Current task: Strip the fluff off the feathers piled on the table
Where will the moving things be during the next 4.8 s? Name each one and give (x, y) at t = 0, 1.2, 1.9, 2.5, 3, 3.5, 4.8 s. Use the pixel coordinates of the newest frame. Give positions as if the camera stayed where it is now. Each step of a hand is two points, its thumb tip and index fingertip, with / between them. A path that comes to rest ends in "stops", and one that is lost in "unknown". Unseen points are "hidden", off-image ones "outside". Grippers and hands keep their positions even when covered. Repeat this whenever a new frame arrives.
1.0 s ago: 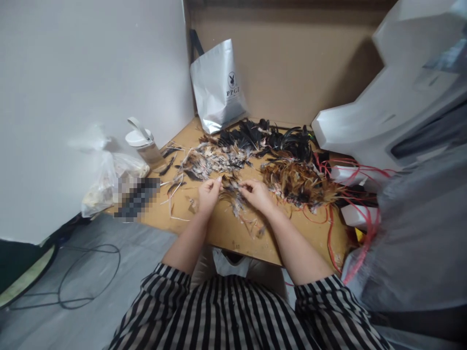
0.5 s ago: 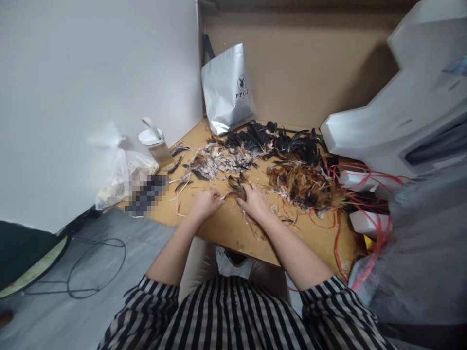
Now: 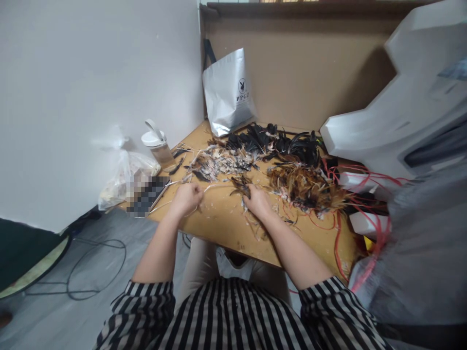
white string: (207, 189) (244, 196) (223, 204) (177, 182) (189, 198) stops
small bunch of brown and grey feathers: hidden hidden hidden hidden hidden (249, 181) (237, 182)
left hand: (203, 194)/(203, 196) (239, 212)/(239, 210) (216, 209)/(218, 210) (183, 180)/(181, 178) (218, 171)/(219, 166) (246, 185)/(248, 184) (238, 185)/(238, 186)
right hand: (246, 195)/(247, 187) (239, 199)/(238, 203) (238, 196)/(240, 201) (259, 183)/(260, 186) (267, 198)/(266, 198) (259, 183)/(259, 186) (249, 185)/(249, 187)

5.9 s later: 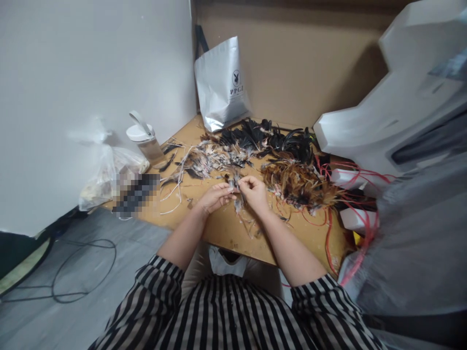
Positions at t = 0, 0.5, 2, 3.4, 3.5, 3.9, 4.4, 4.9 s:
small bunch of brown and grey feathers: (233, 182) (232, 180) (225, 177) (232, 179) (232, 179) (232, 179) (231, 178) (223, 174)
left hand: (232, 190)/(233, 190) (229, 189)/(230, 189) (228, 184)/(227, 184) (233, 187)/(230, 187) (233, 187)/(230, 187) (234, 188)/(233, 189) (231, 185)/(230, 185) (225, 181)/(225, 181)
right hand: (240, 183)/(240, 185) (237, 184)/(237, 188) (247, 192)/(246, 194) (235, 184)/(235, 185) (237, 183)/(237, 184) (237, 183)/(238, 186) (241, 181)/(240, 180) (240, 188)/(239, 187)

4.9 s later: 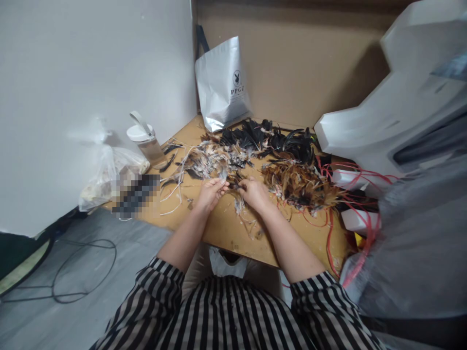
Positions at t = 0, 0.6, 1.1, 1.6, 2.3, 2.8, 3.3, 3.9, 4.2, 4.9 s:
small bunch of brown and grey feathers: (223, 175) (226, 175) (232, 178) (232, 179) (234, 179) (234, 179) (228, 176) (221, 173) stops
left hand: (226, 182)/(225, 182) (229, 184)/(229, 184) (234, 188)/(233, 188) (234, 189)/(234, 190) (235, 189)/(235, 190) (235, 190)/(236, 190) (230, 184)/(229, 186) (225, 182)/(225, 183) (221, 179)/(220, 179) (225, 182)/(224, 182)
right hand: (241, 189)/(240, 187) (247, 179)/(252, 185) (236, 184)/(242, 189) (235, 186)/(240, 190) (236, 185)/(242, 188) (236, 185)/(242, 188) (245, 197)/(246, 200) (235, 195)/(236, 196) (236, 190)/(236, 192) (241, 187)/(240, 190)

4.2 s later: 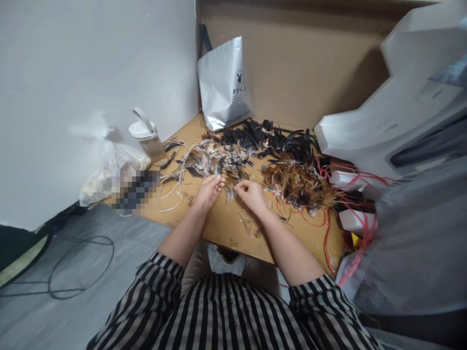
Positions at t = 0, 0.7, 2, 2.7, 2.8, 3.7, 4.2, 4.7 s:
small bunch of brown and grey feathers: (218, 169) (221, 170) (224, 175) (232, 176) (232, 175) (223, 172) (227, 174) (231, 175)
left hand: (222, 177)/(220, 177) (225, 180)/(224, 180) (227, 185)/(226, 185) (233, 186)/(234, 186) (234, 187)/(234, 187) (226, 180)/(226, 182) (230, 184)/(230, 184) (231, 187)/(232, 186)
right hand: (236, 189)/(236, 190) (241, 185)/(240, 188) (234, 195)/(236, 197) (236, 181)/(236, 184) (236, 182)/(235, 184) (241, 189)/(240, 190) (244, 179)/(243, 182) (238, 182)/(238, 181)

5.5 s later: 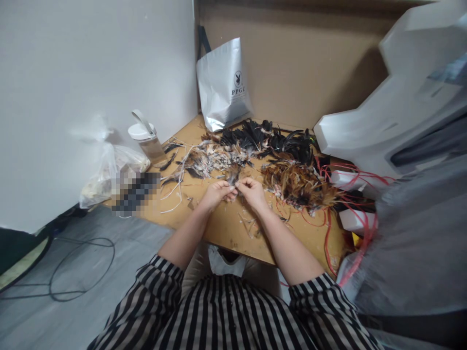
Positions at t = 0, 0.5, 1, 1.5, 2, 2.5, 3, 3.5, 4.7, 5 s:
small bunch of brown and grey feathers: (233, 177) (227, 175) (221, 174) (221, 174) (221, 173) (222, 174) (231, 179) stops
left hand: (234, 188)/(234, 190) (231, 184)/(229, 187) (228, 182)/(226, 185) (226, 181)/(226, 184) (227, 182)/(226, 182) (229, 184)/(228, 185) (234, 188)/(232, 188) (229, 186)/(228, 185) (233, 188)/(232, 188) (234, 188)/(234, 189)
right hand: (237, 184)/(238, 187) (238, 189)/(238, 192) (238, 196)/(237, 198) (233, 198)/(235, 200) (240, 185)/(241, 190) (240, 187)/(241, 187) (236, 187)/(237, 189) (238, 186)/(239, 187) (236, 188)/(237, 187) (241, 184)/(246, 187)

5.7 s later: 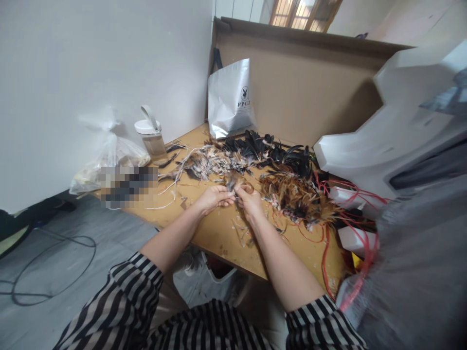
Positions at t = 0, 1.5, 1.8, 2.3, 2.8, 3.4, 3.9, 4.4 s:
small bunch of brown and grey feathers: (231, 184) (226, 175) (219, 173) (218, 172) (222, 175) (226, 177) stops
left hand: (234, 195)/(233, 196) (226, 185)/(226, 188) (220, 180)/(219, 182) (220, 180)/(219, 182) (224, 184)/(224, 183) (226, 186)/(226, 187) (228, 188)/(227, 189) (230, 190)/(230, 191)
right hand: (235, 186)/(240, 191) (239, 184)/(238, 185) (234, 194)/(233, 196) (230, 202)/(230, 205) (237, 186)/(239, 189) (229, 188)/(227, 189) (228, 189)/(229, 192) (232, 186)/(235, 190)

